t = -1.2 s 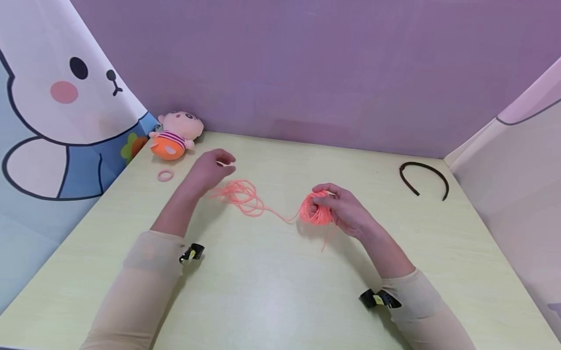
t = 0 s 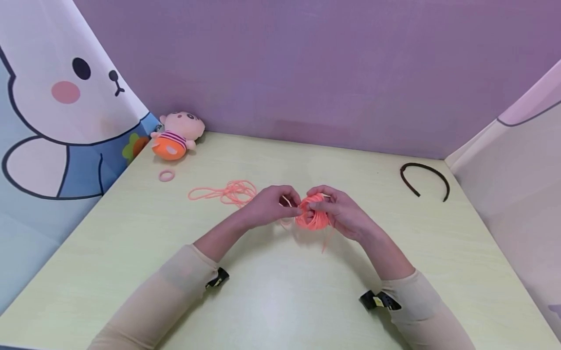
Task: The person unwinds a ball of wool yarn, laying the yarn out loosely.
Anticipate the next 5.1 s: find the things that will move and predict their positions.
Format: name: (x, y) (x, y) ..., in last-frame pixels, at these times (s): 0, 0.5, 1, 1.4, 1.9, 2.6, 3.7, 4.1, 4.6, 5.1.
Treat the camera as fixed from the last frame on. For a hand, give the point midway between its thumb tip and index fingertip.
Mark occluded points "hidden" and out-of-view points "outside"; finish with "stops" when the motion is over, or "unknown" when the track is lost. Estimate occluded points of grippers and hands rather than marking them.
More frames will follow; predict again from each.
left hand: (299, 210) (296, 206) (291, 200) (286, 198) (273, 186) (243, 162) (192, 147) (200, 148) (261, 175) (299, 206)
right hand: (308, 201) (307, 202) (310, 199) (311, 198) (314, 195) (314, 195) (316, 193) (316, 193) (314, 195) (305, 203)

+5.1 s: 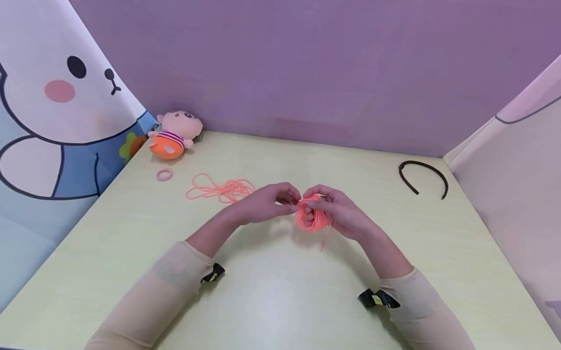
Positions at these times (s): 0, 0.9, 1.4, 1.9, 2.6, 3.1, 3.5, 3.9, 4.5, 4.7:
left hand: (297, 205) (284, 195) (270, 182) (246, 171) (223, 163) (214, 161) (215, 162) (247, 168) (293, 199) (298, 205)

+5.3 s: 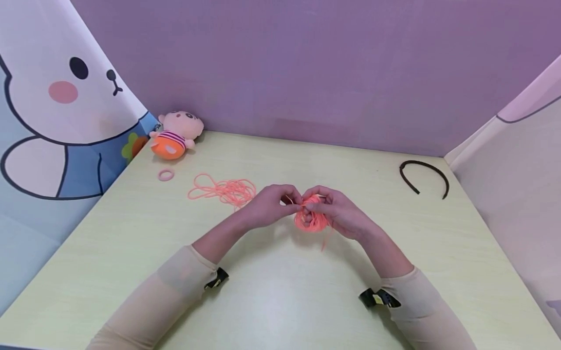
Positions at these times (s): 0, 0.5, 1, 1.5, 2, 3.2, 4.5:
left hand: (300, 208) (290, 198) (269, 183) (243, 167) (225, 161) (291, 207) (275, 198)

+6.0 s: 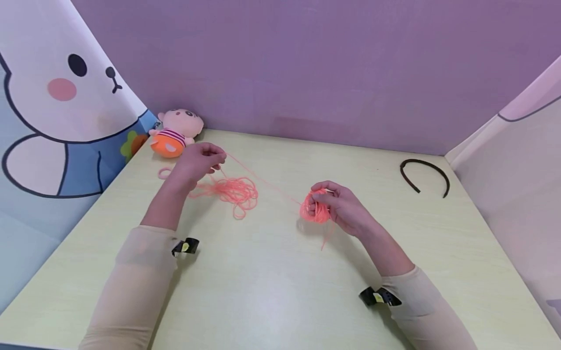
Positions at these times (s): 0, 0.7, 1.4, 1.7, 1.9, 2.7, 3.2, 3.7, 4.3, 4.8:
left hand: (222, 156) (274, 191) (289, 206) (282, 192) (279, 187) (261, 173) (242, 166) (235, 161) (289, 202) (286, 202)
right hand: (312, 194) (307, 197) (303, 202) (304, 201) (305, 200) (311, 193) (311, 193) (310, 195) (305, 198) (305, 199)

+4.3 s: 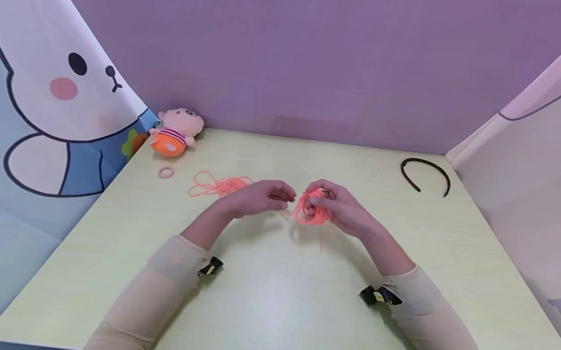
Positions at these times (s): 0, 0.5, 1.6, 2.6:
left hand: (290, 201) (287, 202) (259, 184) (245, 173)

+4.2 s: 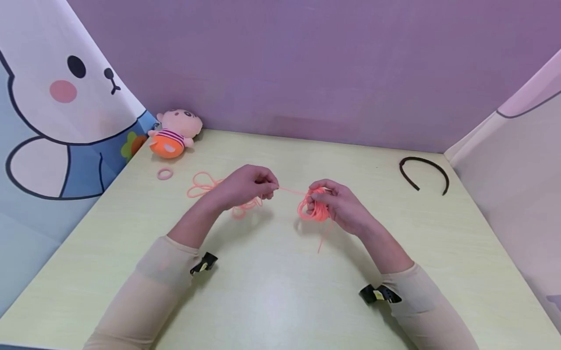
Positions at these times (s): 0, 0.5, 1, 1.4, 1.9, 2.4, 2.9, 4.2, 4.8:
coral pink ball of yarn: (315, 205) (318, 203) (317, 204) (317, 204) (316, 207) (312, 209) (311, 209) (326, 192) (326, 193)
left hand: (275, 189) (264, 183) (244, 175) (228, 161) (244, 171) (287, 197) (288, 201) (263, 204) (244, 185)
right hand: (309, 193) (313, 191) (313, 191) (312, 191) (309, 194) (306, 197) (308, 191) (331, 174) (330, 176)

